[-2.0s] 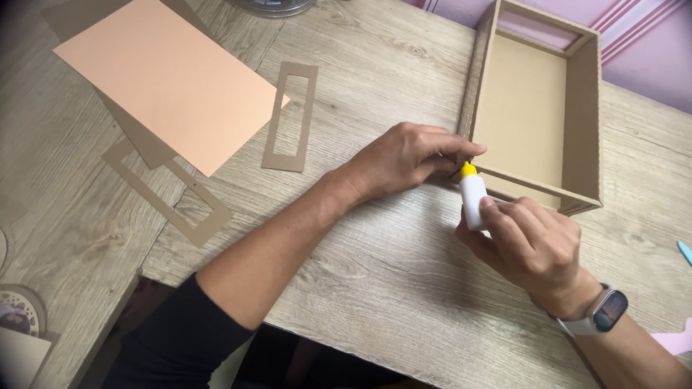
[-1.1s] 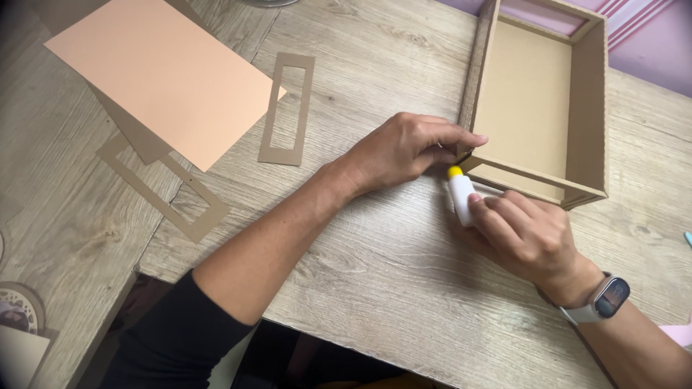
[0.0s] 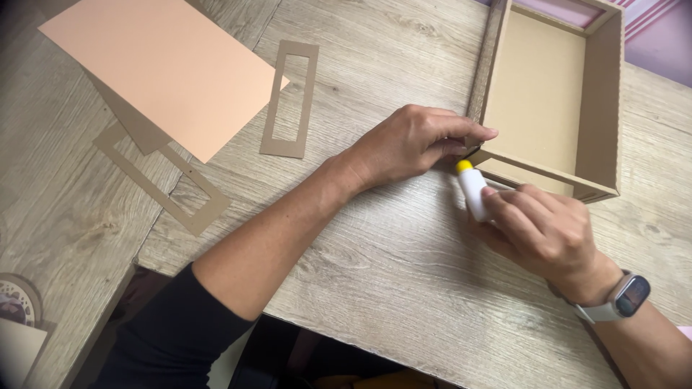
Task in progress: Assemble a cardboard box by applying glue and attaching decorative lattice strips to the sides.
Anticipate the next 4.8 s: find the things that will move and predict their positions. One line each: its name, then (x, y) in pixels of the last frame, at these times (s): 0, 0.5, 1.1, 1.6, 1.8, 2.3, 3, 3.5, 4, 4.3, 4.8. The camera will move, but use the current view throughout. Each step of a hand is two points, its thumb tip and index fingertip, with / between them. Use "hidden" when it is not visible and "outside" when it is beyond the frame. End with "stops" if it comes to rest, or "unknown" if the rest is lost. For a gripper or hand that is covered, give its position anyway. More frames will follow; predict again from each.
small white glue bottle with yellow cap: (474, 190) (474, 190) (521, 196) outside outside hidden hidden hidden hidden hidden hidden
left hand: (459, 157)/(492, 132) (457, 154)/(492, 132) (462, 154)/(494, 133) (464, 146)/(507, 129) (467, 156)/(504, 136) (460, 162)/(508, 125) (471, 162)/(506, 127) (463, 164)/(499, 131) (459, 164)/(495, 135) (457, 163)/(496, 129) (466, 163)/(474, 148)
right hand: (473, 214)/(490, 199) (472, 215)/(490, 199) (510, 234)/(545, 204) outside outside (516, 183)/(531, 158) (494, 172)/(497, 160) (490, 172)/(499, 158) (493, 170)/(498, 157) (493, 171)/(498, 158) (498, 166)/(502, 154)

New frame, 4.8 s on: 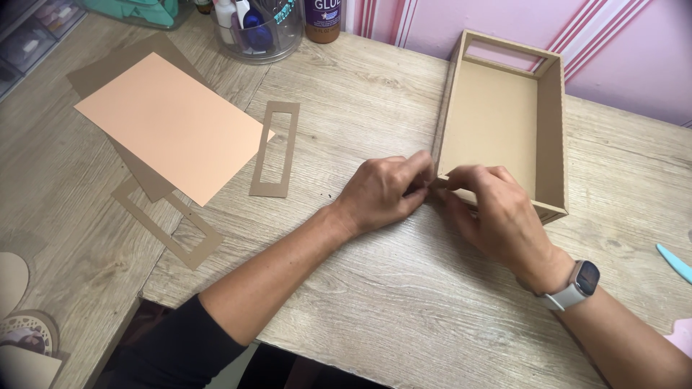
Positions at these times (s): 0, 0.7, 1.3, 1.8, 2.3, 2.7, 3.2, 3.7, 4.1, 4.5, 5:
left hand: (424, 193)/(427, 180) (426, 193)/(433, 169) (429, 181)/(451, 164) (427, 188)/(450, 165) (427, 194)/(445, 173) (426, 191)/(433, 184) (428, 188)/(434, 185) (424, 190)/(435, 183) (427, 188)/(440, 179) stops

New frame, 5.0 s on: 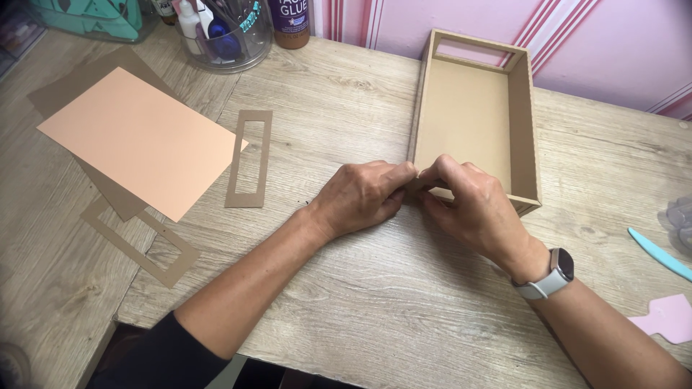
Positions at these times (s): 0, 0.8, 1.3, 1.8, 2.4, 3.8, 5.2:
right hand: (420, 198)/(418, 182) (421, 203)/(425, 168) (422, 204)/(425, 171) (418, 201)/(420, 172) (421, 194)/(421, 179) (431, 192)/(430, 183) (523, 223)/(537, 203)

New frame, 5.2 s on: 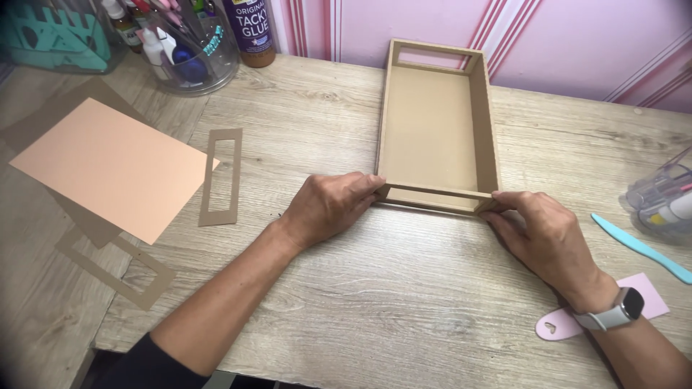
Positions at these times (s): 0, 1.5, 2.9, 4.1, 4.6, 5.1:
left hand: (378, 195)/(383, 182) (364, 198)/(386, 163) (362, 195)/(372, 173) (366, 203)/(368, 193) stops
right hand: (487, 218)/(496, 198) (489, 214)/(492, 190) (404, 212)/(404, 188) (387, 188)/(387, 187) stops

